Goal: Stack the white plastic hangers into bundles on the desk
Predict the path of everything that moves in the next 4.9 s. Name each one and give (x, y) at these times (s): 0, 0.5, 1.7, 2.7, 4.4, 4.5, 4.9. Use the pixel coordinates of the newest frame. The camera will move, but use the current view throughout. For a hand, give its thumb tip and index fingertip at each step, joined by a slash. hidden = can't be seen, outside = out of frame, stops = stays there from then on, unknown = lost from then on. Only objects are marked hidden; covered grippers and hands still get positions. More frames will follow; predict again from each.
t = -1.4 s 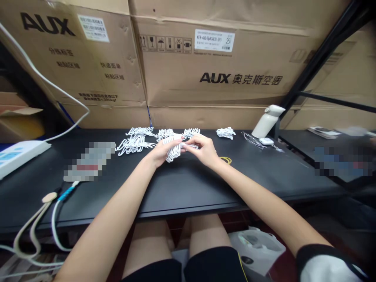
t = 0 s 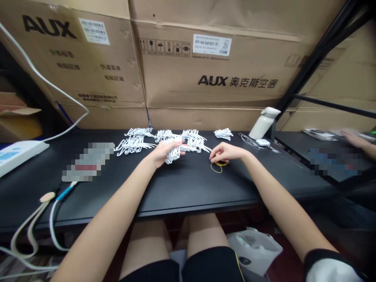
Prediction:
bundle of white plastic hangers: (173, 150) (174, 151) (174, 149) (170, 143) (177, 153) (175, 153) (174, 151)
yellow rubber band: (216, 167) (210, 154) (189, 145) (177, 150) (184, 150) (185, 150) (188, 151)
left hand: (183, 144)/(185, 142) (184, 143)/(186, 141) (182, 140)/(185, 137) (171, 132)/(175, 130) unknown
right hand: (213, 161)/(212, 161) (210, 153)/(211, 153) (188, 154)/(193, 144) (181, 156)/(183, 154) (183, 150)/(183, 152) (186, 148)/(187, 149) (195, 139)/(196, 141)

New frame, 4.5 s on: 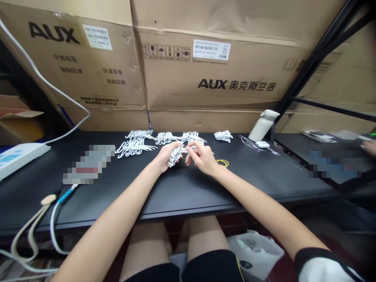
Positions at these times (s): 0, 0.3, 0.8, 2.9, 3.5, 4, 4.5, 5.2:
bundle of white plastic hangers: (176, 155) (175, 153) (182, 157) (190, 159) (191, 159) (189, 158) (186, 155) (184, 151)
left hand: (181, 144)/(183, 146) (180, 143)/(184, 144) (190, 152)/(190, 152) (197, 172)/(197, 158) (194, 173)/(193, 162) (193, 162)/(195, 154) (189, 152)/(191, 151) (185, 146)/(187, 149)
right hand: (186, 150)/(187, 151) (195, 141)/(197, 143) (197, 140)/(195, 138) (183, 162)/(182, 157) (185, 165)/(185, 155) (193, 147)/(194, 147) (192, 154)/(192, 153) (193, 150)/(194, 152)

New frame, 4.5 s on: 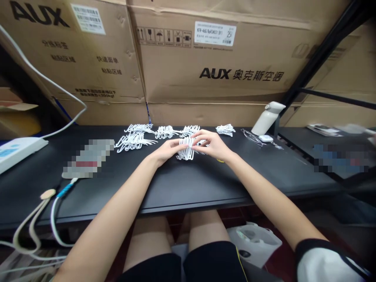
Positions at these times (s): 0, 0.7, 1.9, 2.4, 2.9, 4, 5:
bundle of white plastic hangers: (186, 149) (185, 145) (185, 140) (185, 146) (186, 147) (189, 149) (187, 147)
left hand: (189, 146)/(192, 145) (186, 140)/(188, 143) (183, 148)/(189, 141) (188, 158)/(193, 145) (187, 158)/(191, 144) (190, 154)/(192, 149) (185, 141)/(192, 149)
right hand: (193, 148)/(193, 147) (194, 144)/(195, 146) (193, 144)/(190, 140) (189, 153)/(189, 152) (191, 149)/(193, 151) (196, 141)/(195, 142) (195, 144)/(192, 143)

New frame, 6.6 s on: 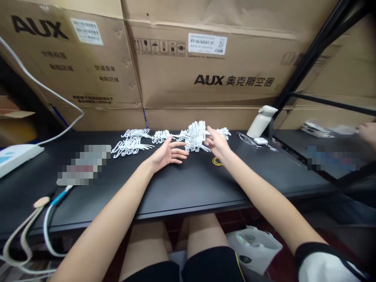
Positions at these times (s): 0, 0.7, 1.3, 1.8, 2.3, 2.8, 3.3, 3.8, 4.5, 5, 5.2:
bundle of white plastic hangers: (197, 133) (221, 136) (226, 139) (230, 142) stops
loose pile of white plastic hangers: (196, 146) (196, 146) (196, 146) (196, 146) (192, 145) (177, 151) stops
small stack of white plastic hangers: hidden hidden hidden hidden hidden hidden hidden (193, 149) (183, 145) (174, 137) (175, 140)
left hand: (173, 135)/(187, 146) (173, 134)/(180, 143) (174, 136)/(180, 143) (176, 136)/(179, 143) (179, 141)/(181, 142) (174, 140)/(175, 141) (179, 148)/(180, 147) (177, 148)/(179, 147) (185, 145)/(183, 143) (176, 135)/(175, 138) (179, 138)/(178, 141)
right hand: (207, 125)/(212, 134) (225, 130)/(230, 131) unknown

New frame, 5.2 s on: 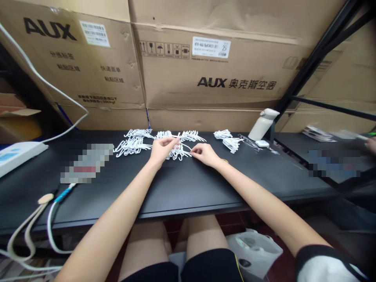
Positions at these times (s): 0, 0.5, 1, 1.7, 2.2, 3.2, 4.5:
white plastic hanger: hidden (199, 148) (188, 142) hidden hidden hidden hidden
left hand: (181, 138)/(180, 142) (181, 140)/(180, 143) (183, 141)/(181, 140) (183, 142)/(182, 140) (184, 140)/(181, 139) (187, 146)/(181, 142) (181, 140)/(176, 139)
right hand: (192, 154)/(190, 155) (210, 152)/(209, 153) (195, 146)/(198, 146) (192, 149)/(192, 148) (192, 146)/(193, 148) (190, 147)/(192, 150) (211, 148)/(211, 149)

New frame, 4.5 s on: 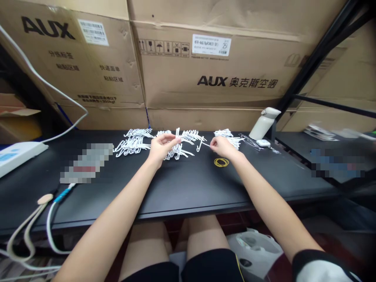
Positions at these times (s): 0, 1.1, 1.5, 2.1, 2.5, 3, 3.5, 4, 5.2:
small stack of white plastic hangers: (177, 136) (181, 141) (182, 141) (182, 140) (174, 136) (173, 135) (173, 135) (174, 136) (182, 142)
white plastic hanger: (201, 143) (187, 143) hidden hidden hidden hidden hidden hidden hidden
white plastic hanger: hidden hidden hidden hidden hidden hidden (187, 150) (201, 143) (187, 145)
right hand: (212, 148)/(211, 149) (194, 145)/(195, 147) (192, 145)/(194, 147) (192, 145)/(194, 147) (192, 145)/(192, 148) (190, 153)/(190, 154) (195, 153)/(196, 154) (208, 149)/(210, 149) (194, 147)/(195, 149)

